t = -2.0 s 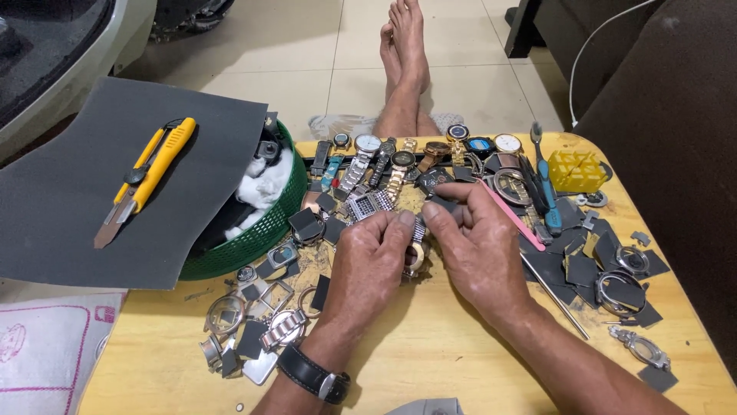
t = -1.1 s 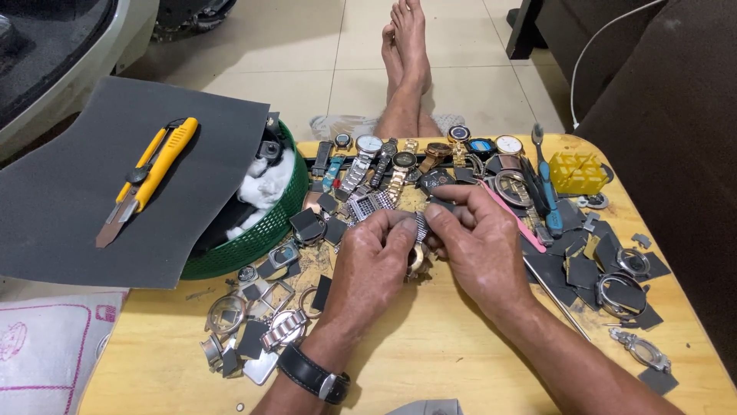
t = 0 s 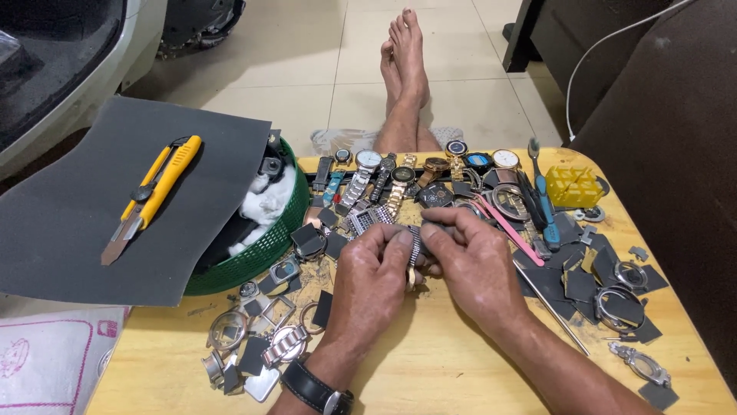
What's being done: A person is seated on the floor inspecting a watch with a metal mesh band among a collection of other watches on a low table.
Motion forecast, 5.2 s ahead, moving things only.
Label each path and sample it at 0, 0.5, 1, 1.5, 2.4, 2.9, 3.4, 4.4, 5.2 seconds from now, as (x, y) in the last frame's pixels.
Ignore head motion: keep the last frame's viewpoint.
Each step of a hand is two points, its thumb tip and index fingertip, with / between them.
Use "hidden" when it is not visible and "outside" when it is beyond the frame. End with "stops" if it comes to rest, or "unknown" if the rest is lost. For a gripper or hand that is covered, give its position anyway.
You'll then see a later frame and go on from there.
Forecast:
small dark sandpaper piece: (431, 235) (425, 243) (419, 245) (423, 248) (426, 242) (421, 244) (421, 250) (426, 243) (425, 242)

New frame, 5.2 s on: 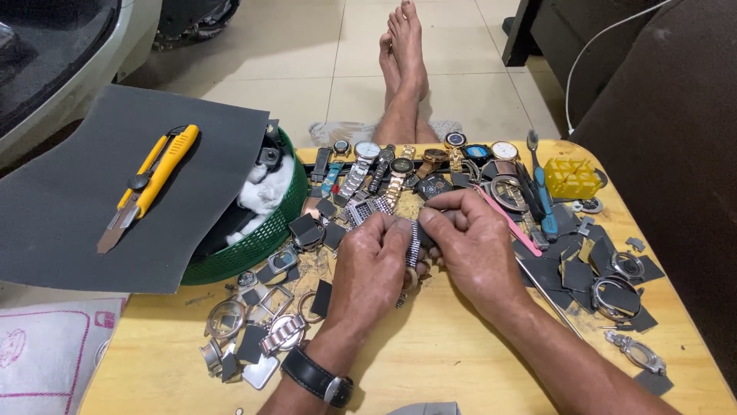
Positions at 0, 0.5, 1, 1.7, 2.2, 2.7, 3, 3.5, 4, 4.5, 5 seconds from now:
left hand: (400, 228)/(413, 242) (402, 229)/(416, 234) (402, 228)/(416, 232) (409, 237)/(427, 238) (410, 243)/(427, 244) (412, 241)/(431, 236) (415, 241)/(432, 239) (414, 240)/(431, 239) (412, 241)/(428, 241) (410, 237)/(427, 239) (411, 235)/(427, 235)

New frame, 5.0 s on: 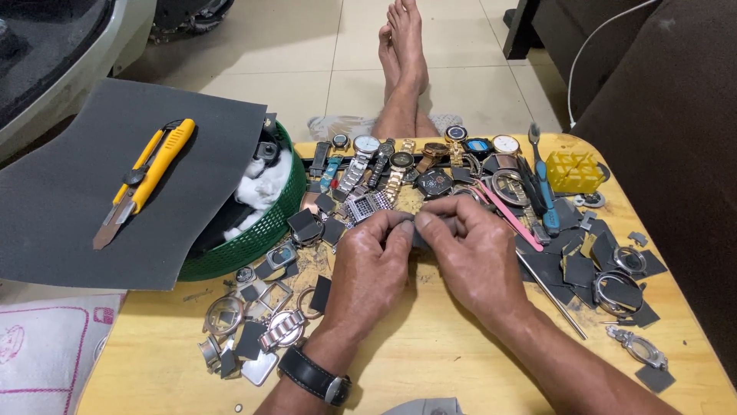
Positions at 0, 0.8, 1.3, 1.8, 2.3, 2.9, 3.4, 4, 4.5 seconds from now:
watch with metal mesh band: (413, 246) (425, 234) (417, 246) (418, 246) (412, 242) (406, 248) (415, 244) (416, 248) (419, 243)
small dark sandpaper piece: (419, 236) (431, 215) (422, 230) (421, 234) (420, 228) (413, 232) (431, 210) (425, 226) (428, 227)
left hand: (408, 231)/(425, 232) (414, 234)/(428, 239) (404, 231)/(419, 235) (409, 232)/(424, 233) (406, 227)/(422, 231) (401, 222)/(418, 230) (407, 212)/(427, 239) (407, 227)/(422, 241) (406, 235)/(422, 240)
right hand: (422, 219)/(421, 213) (433, 205)/(435, 198) (426, 210)/(430, 205) (424, 214)/(422, 209) (424, 208)/(427, 200) (418, 215)/(421, 207) (422, 214)/(426, 200) (424, 214)/(426, 202) (429, 213)/(427, 201)

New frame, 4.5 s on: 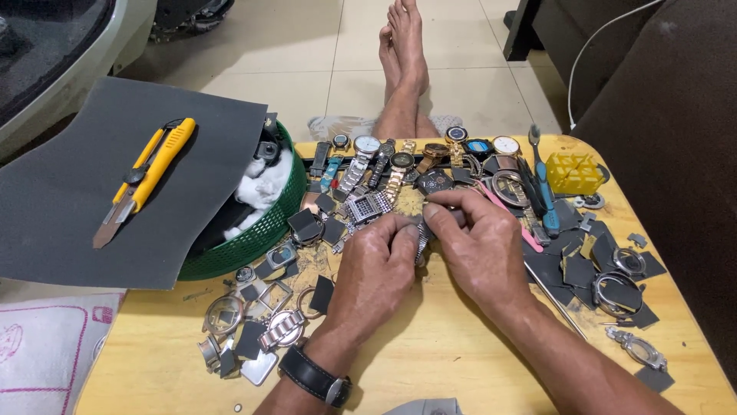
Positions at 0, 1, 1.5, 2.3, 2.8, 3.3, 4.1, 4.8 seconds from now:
watch with metal mesh band: (420, 242) (412, 245) (408, 254) stops
small dark sandpaper piece: (430, 226) (425, 231) (417, 237) (416, 237) (416, 232) (416, 233) (415, 240) (418, 234)
left hand: (407, 234)/(423, 239) (399, 223)/(418, 230) (397, 219)/(412, 224) (400, 217)/(411, 226) stops
right hand: (430, 212)/(429, 200) (428, 216)/(428, 205) (417, 223)/(421, 209) (422, 222)/(426, 206) (422, 215)/(429, 207) (421, 215)/(425, 209) (419, 223)/(420, 216) (421, 219)/(425, 207)

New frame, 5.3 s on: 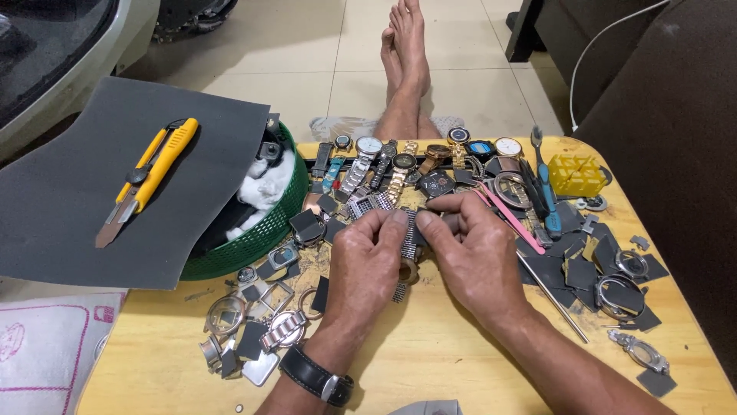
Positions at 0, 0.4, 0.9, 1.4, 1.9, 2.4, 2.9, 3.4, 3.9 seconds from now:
watch with metal mesh band: (409, 254) (407, 257) (413, 255) (403, 250) (415, 253) (434, 246) (423, 237) (410, 243) (411, 242)
small dark sandpaper piece: (420, 233) (414, 243) (426, 230) (412, 242) (425, 231) (441, 223) (439, 223) (428, 232) (426, 230)
left hand: (397, 219)/(411, 231) (396, 219)/(411, 231) (406, 225)/(418, 233) (392, 216)/(402, 219) (406, 221)/(418, 227) (426, 242)/(432, 215) (433, 252)/(434, 220) (431, 256)/(432, 219) (422, 259)/(408, 194)
right hand: (424, 218)/(429, 207) (421, 226)/(426, 216) (426, 213)/(431, 195) (412, 228)/(420, 214) (429, 214)/(434, 201) (439, 207)/(448, 190) (437, 202)/(449, 188) (425, 213)/(434, 203) (428, 218)/(435, 209)

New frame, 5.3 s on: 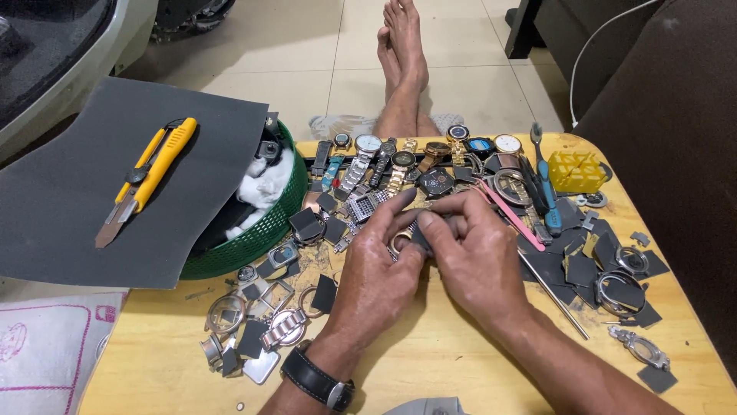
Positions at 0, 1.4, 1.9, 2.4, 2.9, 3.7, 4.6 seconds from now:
watch with metal mesh band: (405, 240) (410, 233) (416, 240) (416, 235) (419, 236) (431, 248) (417, 256)
small dark sandpaper piece: (420, 235) (424, 233) (428, 233) (423, 239) (435, 226) (434, 225) (423, 234)
left hand: (417, 254)/(416, 190) (403, 240)/(405, 199) (403, 254)/(411, 196) (404, 259)/(401, 183) (405, 254)/(400, 187) (420, 229)/(430, 236) (406, 220)/(418, 229)
right hand: (429, 218)/(434, 211) (427, 217)/(432, 210) (429, 217)/(434, 209) (420, 223)/(428, 213) (439, 206)/(445, 200) (434, 205)/(445, 196) (419, 213)/(424, 207)

